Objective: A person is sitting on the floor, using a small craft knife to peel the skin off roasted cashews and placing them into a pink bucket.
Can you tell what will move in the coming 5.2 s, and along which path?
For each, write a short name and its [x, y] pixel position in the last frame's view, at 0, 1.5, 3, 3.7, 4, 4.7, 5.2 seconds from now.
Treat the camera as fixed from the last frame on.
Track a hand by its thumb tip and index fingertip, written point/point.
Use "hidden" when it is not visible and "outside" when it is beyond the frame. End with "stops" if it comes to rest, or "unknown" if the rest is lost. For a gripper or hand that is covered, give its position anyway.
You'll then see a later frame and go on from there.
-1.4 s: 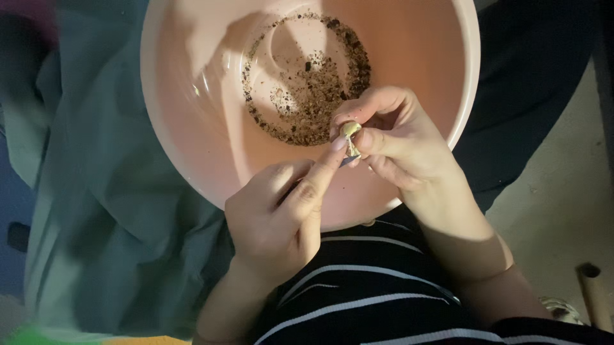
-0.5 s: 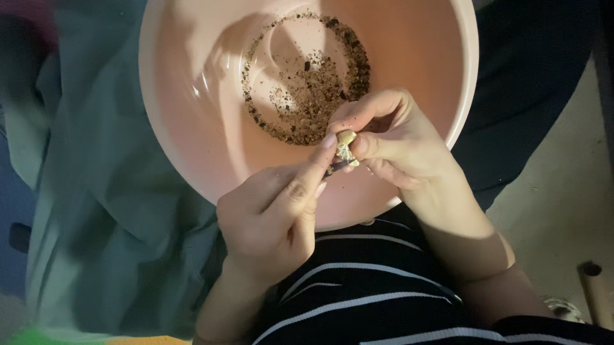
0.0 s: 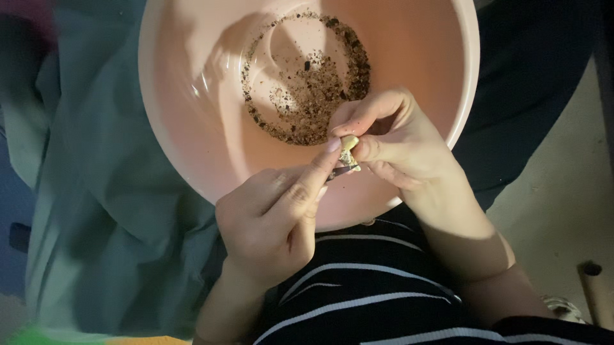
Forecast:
small craft knife: [333, 173] [335, 166] [290, 186] [333, 165] [332, 162] [297, 162] hidden
cashew nut: [348, 151] [349, 151] [348, 147] [344, 152] [342, 150] [340, 139] [337, 139]
left hand: [303, 181]/[332, 147] [286, 174]/[335, 147] [297, 177]/[332, 136] [289, 175]/[332, 146] [287, 173]/[333, 142] [280, 156]/[327, 127] [295, 162]/[322, 127]
right hand: [360, 155]/[346, 134] [357, 152]/[351, 136] [357, 151]/[351, 134] [349, 151]/[338, 133] [345, 150]/[338, 132] [346, 142]/[342, 123] [342, 144]/[329, 125]

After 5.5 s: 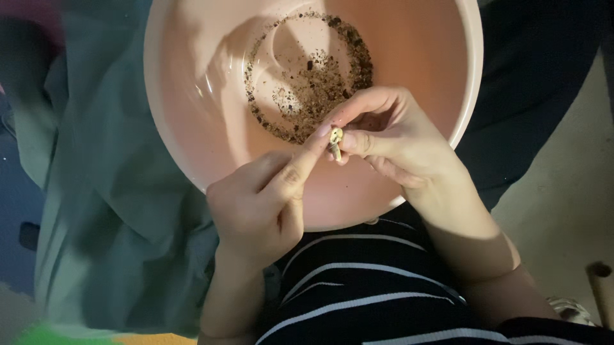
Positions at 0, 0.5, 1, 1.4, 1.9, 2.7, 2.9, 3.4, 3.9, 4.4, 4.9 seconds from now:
small craft knife: hidden hidden hidden [284, 166] [317, 156] [316, 163] [316, 164] [319, 151] [313, 165] [318, 152] [313, 167]
left hand: [278, 163]/[324, 135] [286, 164]/[324, 128] [269, 159]/[322, 132] [284, 157]/[322, 125] [297, 165]/[316, 137] [291, 167]/[315, 139] [292, 168]/[315, 134] [273, 170]/[314, 128] [302, 168]/[315, 133] [274, 166]/[311, 125] [302, 169]/[315, 130]
right hand: [343, 146]/[335, 124] [346, 140]/[332, 123] [344, 140]/[334, 122] [346, 140]/[335, 119] [342, 143]/[331, 123] [347, 154]/[336, 128] [349, 157]/[339, 131] [345, 151]/[342, 128] [346, 152]/[340, 129] stops

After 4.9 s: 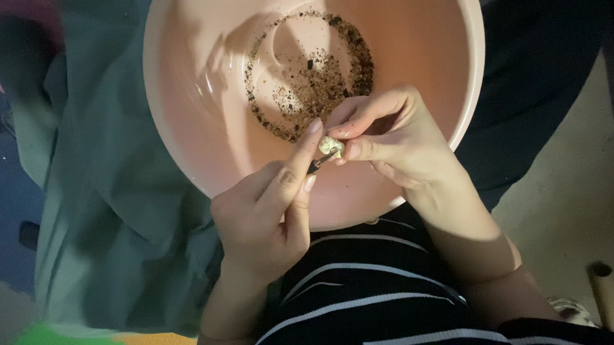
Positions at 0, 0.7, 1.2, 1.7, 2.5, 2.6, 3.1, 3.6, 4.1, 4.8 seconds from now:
small craft knife: [314, 167] [311, 160] [288, 174] [317, 158] [322, 158] [324, 159] [324, 161] [285, 172] [303, 166] [329, 158]
cashew nut: [331, 146] [330, 141] [320, 136] [332, 139] [335, 144] [336, 143] [337, 143] [337, 138] [337, 144] [342, 149]
left hand: [302, 169]/[316, 130] [306, 165]/[312, 122] [288, 176]/[293, 132] [273, 171]/[315, 143] [277, 171]/[320, 146] [278, 171]/[322, 145] [275, 173]/[323, 144] [273, 169]/[325, 137] [280, 168]/[325, 144] [284, 169]/[329, 138]
right hand: [350, 155]/[340, 135] [347, 151]/[337, 130] [336, 149]/[330, 119] [348, 146]/[331, 121] [348, 146]/[334, 122] [349, 145]/[335, 121] [350, 145]/[337, 122] [349, 145]/[338, 119] [351, 149]/[336, 125] [347, 144]/[335, 128]

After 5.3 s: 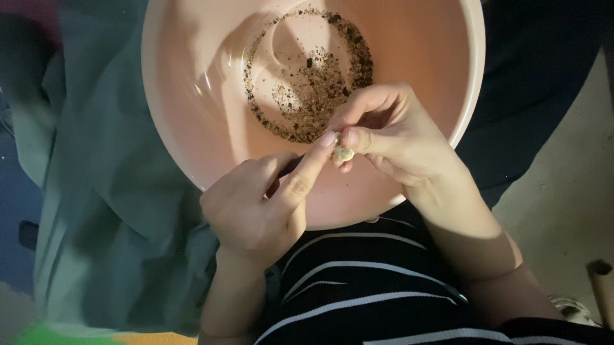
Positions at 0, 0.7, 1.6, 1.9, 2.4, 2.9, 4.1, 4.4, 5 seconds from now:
small craft knife: [290, 168] [288, 158] [308, 141] [304, 153] [286, 171] [269, 189] [300, 149] [314, 144] [310, 140]
cashew nut: [342, 149] [323, 139] [320, 131] [323, 125] [325, 124] [315, 123] [322, 117] [325, 123] [321, 133]
left hand: [276, 158]/[326, 139] [282, 164]/[291, 126] [273, 152]/[307, 116] [298, 155]/[308, 125] [275, 151]/[313, 119] [284, 144]/[299, 114] [289, 153]/[300, 120] [299, 145]/[307, 118] [287, 146]/[301, 119]
right hand: [346, 144]/[339, 136] [338, 149]/[326, 118] [326, 147]/[338, 119] [330, 145]/[334, 108] [325, 144]/[329, 108] [322, 144]/[323, 93] [330, 143]/[324, 104] [334, 142]/[323, 103] [333, 146]/[324, 114]

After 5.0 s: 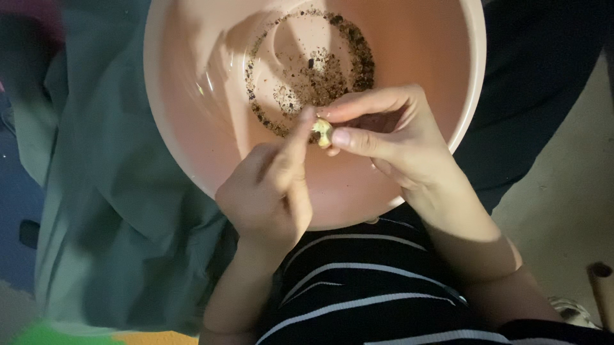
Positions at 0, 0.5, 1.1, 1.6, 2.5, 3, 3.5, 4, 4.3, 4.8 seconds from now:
small craft knife: [312, 139] [250, 149] [279, 132] [245, 128] [251, 128] [259, 125] [266, 159] [308, 206] [318, 208] [277, 227]
cashew nut: hidden hidden hidden hidden hidden hidden [413, 44] [329, 163] [335, 172] [346, 177]
left hand: [288, 145]/[303, 118] [273, 123]/[269, 141] [290, 118]/[300, 90] [264, 114]/[246, 82] [275, 115]/[271, 96] [277, 113]/[276, 90] [275, 157]/[291, 124] [283, 227]/[310, 181] [285, 226]/[318, 192] [284, 220]/[332, 192]
right hand: [335, 145]/[326, 113] [322, 131]/[295, 110] outside [329, 117]/[278, 95] outside outside [426, 61]/[402, 24] [350, 164]/[321, 135] [353, 184]/[333, 151] [358, 182]/[337, 151]

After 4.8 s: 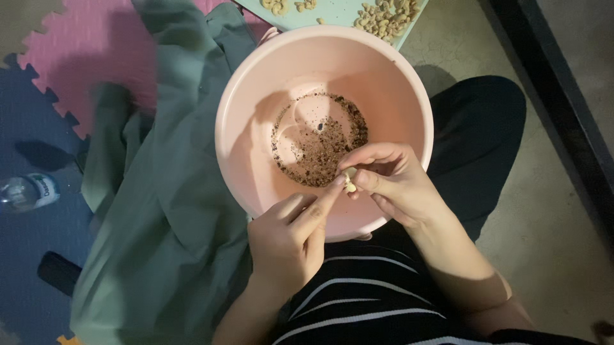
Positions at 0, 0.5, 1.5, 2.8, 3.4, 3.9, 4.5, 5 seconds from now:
small craft knife: [305, 207] [307, 205] [305, 189] [322, 172] [326, 173] stops
cashew nut: [349, 180] [350, 175] [345, 162] [336, 165] [339, 165] [341, 166] [339, 163] [337, 162]
left hand: [309, 206]/[341, 180] [316, 196]/[343, 174] [323, 181]/[338, 160] [313, 174]/[328, 153] [318, 175]/[332, 148] [321, 175]/[340, 155] [321, 175]/[335, 155] [318, 168]/[334, 148]
right hand: [357, 181]/[343, 165] [358, 178]/[351, 161] [340, 180]/[344, 150] [341, 164]/[337, 153] [349, 161]/[337, 152] [344, 174]/[339, 153] [341, 171]/[339, 151] [339, 172]/[340, 151]

